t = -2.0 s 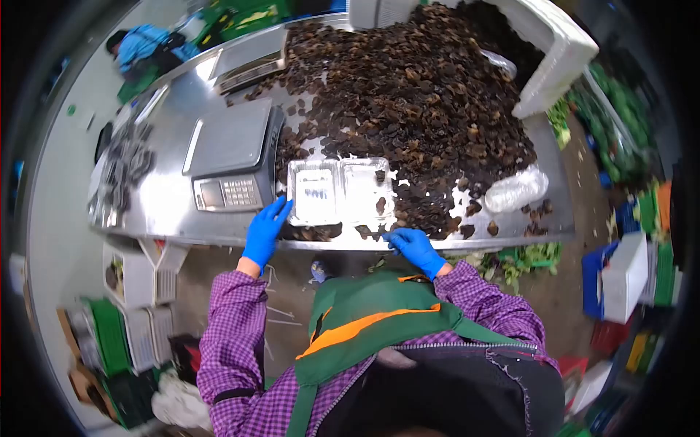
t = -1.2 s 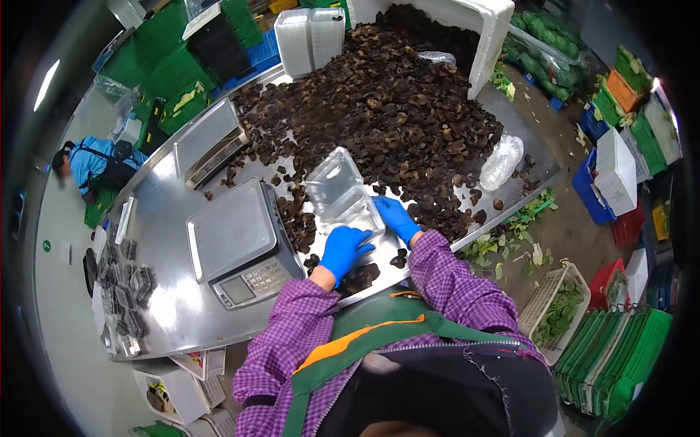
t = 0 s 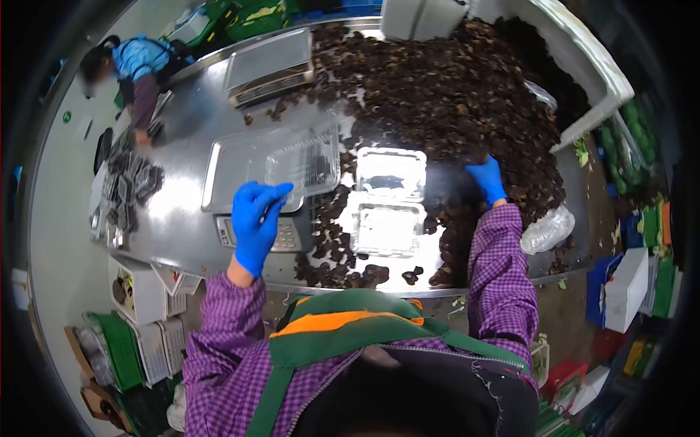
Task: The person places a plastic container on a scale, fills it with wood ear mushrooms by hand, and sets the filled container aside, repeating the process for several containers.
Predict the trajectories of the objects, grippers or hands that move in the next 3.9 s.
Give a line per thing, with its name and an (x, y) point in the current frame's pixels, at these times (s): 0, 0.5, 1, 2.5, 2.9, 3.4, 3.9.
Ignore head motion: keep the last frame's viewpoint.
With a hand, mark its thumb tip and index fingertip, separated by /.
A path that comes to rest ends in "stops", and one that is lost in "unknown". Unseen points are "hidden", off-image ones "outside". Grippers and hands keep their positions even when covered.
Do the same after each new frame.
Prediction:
clear plastic clamshell container: (297, 160) (265, 152) stops
handful of wood ear mushrooms: (472, 175) (313, 137) (263, 163) (288, 154) (281, 159) stops
left hand: (279, 201)/(283, 189) (217, 198)/(203, 178) (217, 190)/(233, 187) (287, 177)/(273, 140) (229, 163)/(229, 152) (235, 139)/(238, 135) (231, 132)/(237, 124)
right hand: (466, 166)/(468, 157) (291, 157)/(297, 141) (263, 178)/(250, 144) (292, 158)/(299, 131) (351, 136)/(359, 123) (380, 149)/(379, 150) (358, 126)/(364, 115)

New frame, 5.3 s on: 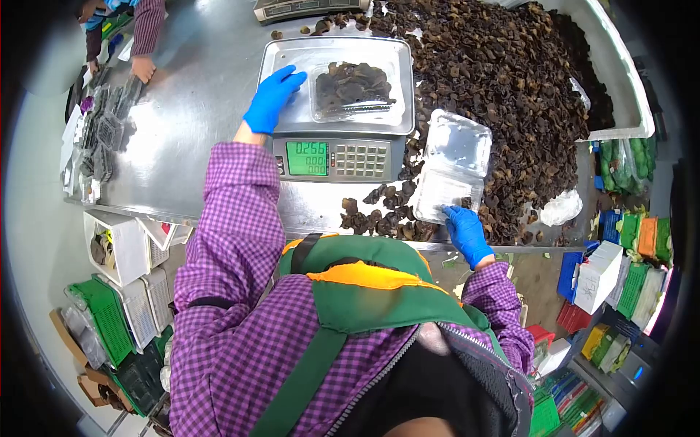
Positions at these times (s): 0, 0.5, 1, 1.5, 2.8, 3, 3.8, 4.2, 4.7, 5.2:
clear plastic clamshell container: (352, 91) (295, 71) (218, 41) (174, 31) stops
clear plastic clamshell container: hidden (451, 176) (393, 104) (323, 53) (327, 73) stops
handful of wood ear mushrooms: (352, 86) (286, 69) (214, 41) (173, 30) stops
left hand: (301, 75)/(297, 69) (248, 90)/(256, 67) (386, 102)/(375, 81) (306, 72)/(283, 48) (253, 116)/(251, 99) (242, 125)/(242, 113) (282, 76)/(282, 69) (307, 74)/(306, 58) (217, 130)/(218, 118) (242, 86)/(246, 73)
right hand: (451, 220)/(444, 208) (446, 227)/(441, 220) (400, 174)/(395, 153) (489, 92)/(508, 88) (454, 88)/(459, 62) (472, 111)/(474, 111) (350, 58)/(345, 44) (395, 84)/(394, 79) (363, 67)/(357, 59) (408, 105)/(401, 97)

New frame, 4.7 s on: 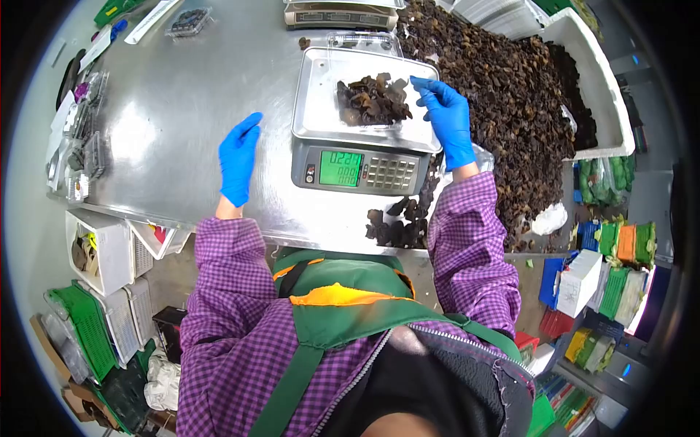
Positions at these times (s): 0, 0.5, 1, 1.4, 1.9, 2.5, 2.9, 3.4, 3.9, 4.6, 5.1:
closed clear box of mushrooms: hidden hidden hidden hidden (93, 157) (93, 157) (97, 158) (169, 26) stops
closed clear box of mushrooms: hidden hidden hidden hidden hidden (64, 164) (74, 161) (120, 81) (139, 62) stops
left hand: (257, 129)/(257, 116) (296, 87)/(298, 74) (327, 65)/(326, 56) (311, 77)/(311, 67) (273, 104)/(274, 93) (77, 168)/(69, 170) (77, 163)/(63, 158) (97, 94)/(89, 95) (82, 100)/(82, 98) (215, 169)/(221, 158) (314, 219)/(318, 205)
right hand: (421, 90)/(415, 81) (449, 128)/(443, 119) (415, 63)/(417, 49) (401, 217)/(395, 212) (415, 146)/(410, 139) (130, 151)/(132, 144) (101, 159)/(113, 142) (152, 59)/(165, 47) (155, 123)/(156, 119) (393, 225)/(403, 213) (367, 222)/(366, 212)

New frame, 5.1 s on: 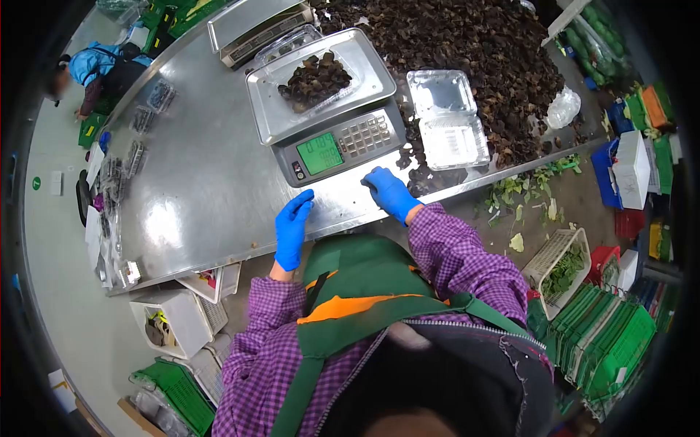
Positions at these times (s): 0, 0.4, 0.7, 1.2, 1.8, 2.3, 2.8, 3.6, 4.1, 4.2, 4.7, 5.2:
clear plastic clamshell container: (307, 73) (307, 73) (308, 73) (313, 81) (314, 82) (308, 91) (164, 126) stops
clear plastic clamshell container: hidden hidden hidden hidden (447, 124) (444, 96) (325, 78) stops
handful of wood ear mushrooms: (315, 82) (315, 82) (315, 82) (310, 78) (312, 79) (309, 88) (165, 124) stops
handful of wood ear mushrooms: hidden hidden hidden hidden hidden hidden hidden (405, 31) (329, 81) stops
left hand: (307, 205)/(308, 193) (266, 102)/(266, 94) (260, 61)/(252, 55) (291, 114)/(275, 102) (258, 90)/(256, 90) (273, 98)/(273, 76) (212, 101)/(206, 98) (317, 86)/(296, 71) (300, 88)/(289, 78) (300, 87)/(291, 78) (319, 85)/(284, 69) (313, 86)/(288, 67)
right hand: (369, 190)/(363, 181) (402, 153)/(400, 132) (372, 72)/(375, 70) (352, 80)/(350, 76) (467, 172)/(461, 166) (451, 119)/(449, 106) (392, 40)/(393, 11) (401, 30)/(396, 22) (383, 35)/(383, 17) (425, 53)/(436, 25) (388, 36)/(385, 23) (331, 40)/(327, 34)

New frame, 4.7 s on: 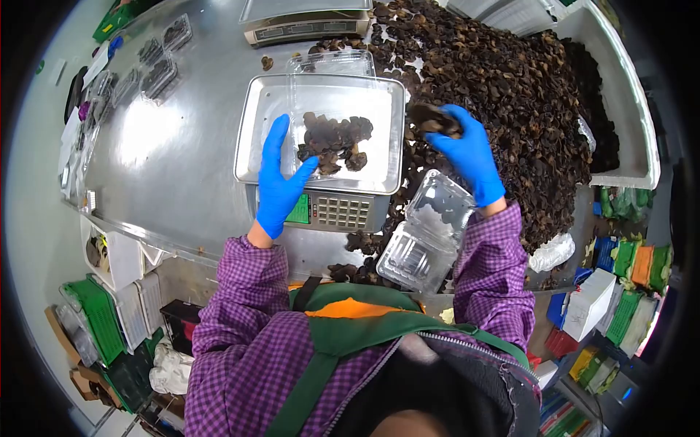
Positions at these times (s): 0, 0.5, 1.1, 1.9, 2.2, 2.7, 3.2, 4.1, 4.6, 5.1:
clear plastic clamshell container: (332, 122) (332, 122) (332, 122) (335, 140) (332, 143) (331, 142) (327, 137) (326, 118) stops
left hand: (315, 161)/(285, 120) (308, 158)/(290, 120) (283, 160)/(266, 123) (274, 118)/(280, 99) (294, 175)/(285, 144) (296, 178)/(290, 144) (276, 148)/(264, 121) (295, 173)/(295, 151) (292, 166)/(291, 145) (293, 166)/(292, 143)
right hand: (427, 136)/(436, 113) (358, 111)/(359, 95) (482, 166)/(471, 158) (407, 155)/(397, 156) (392, 155)/(382, 158) (388, 151)/(378, 159) (359, 156)/(359, 148) (319, 156)/(318, 148) (324, 155)/(320, 145) (347, 145)/(337, 137)

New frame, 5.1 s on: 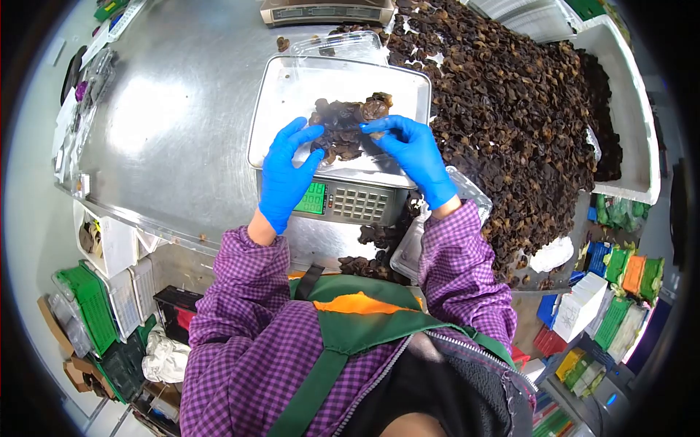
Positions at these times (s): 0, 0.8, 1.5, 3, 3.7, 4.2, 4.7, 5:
clear plastic clamshell container: (345, 109) (345, 109) (345, 109) (345, 109) (355, 126) (356, 115) (356, 115) (363, 121)
clear plastic clamshell container: hidden hidden hidden hidden hidden (443, 226) (443, 236) (469, 204)
handful of wood ear mushrooms: (350, 125) (350, 125) (350, 125) (350, 125) (356, 119) (357, 111) (357, 111) (366, 116)
left hand: (316, 154)/(318, 129) (331, 120)/(330, 106) (385, 183)/(387, 167) (340, 125)/(336, 101) (316, 159)/(306, 122) (274, 143)/(275, 125) (285, 113)/(288, 96) (334, 106)/(330, 92)
right hand: (377, 136)/(367, 127) (550, 306)/(558, 300) (556, 288)/(560, 286) (421, 132)/(420, 123) (406, 144)/(403, 138) (415, 287)/(413, 272) (422, 292)/(434, 286) (457, 273)/(465, 265)

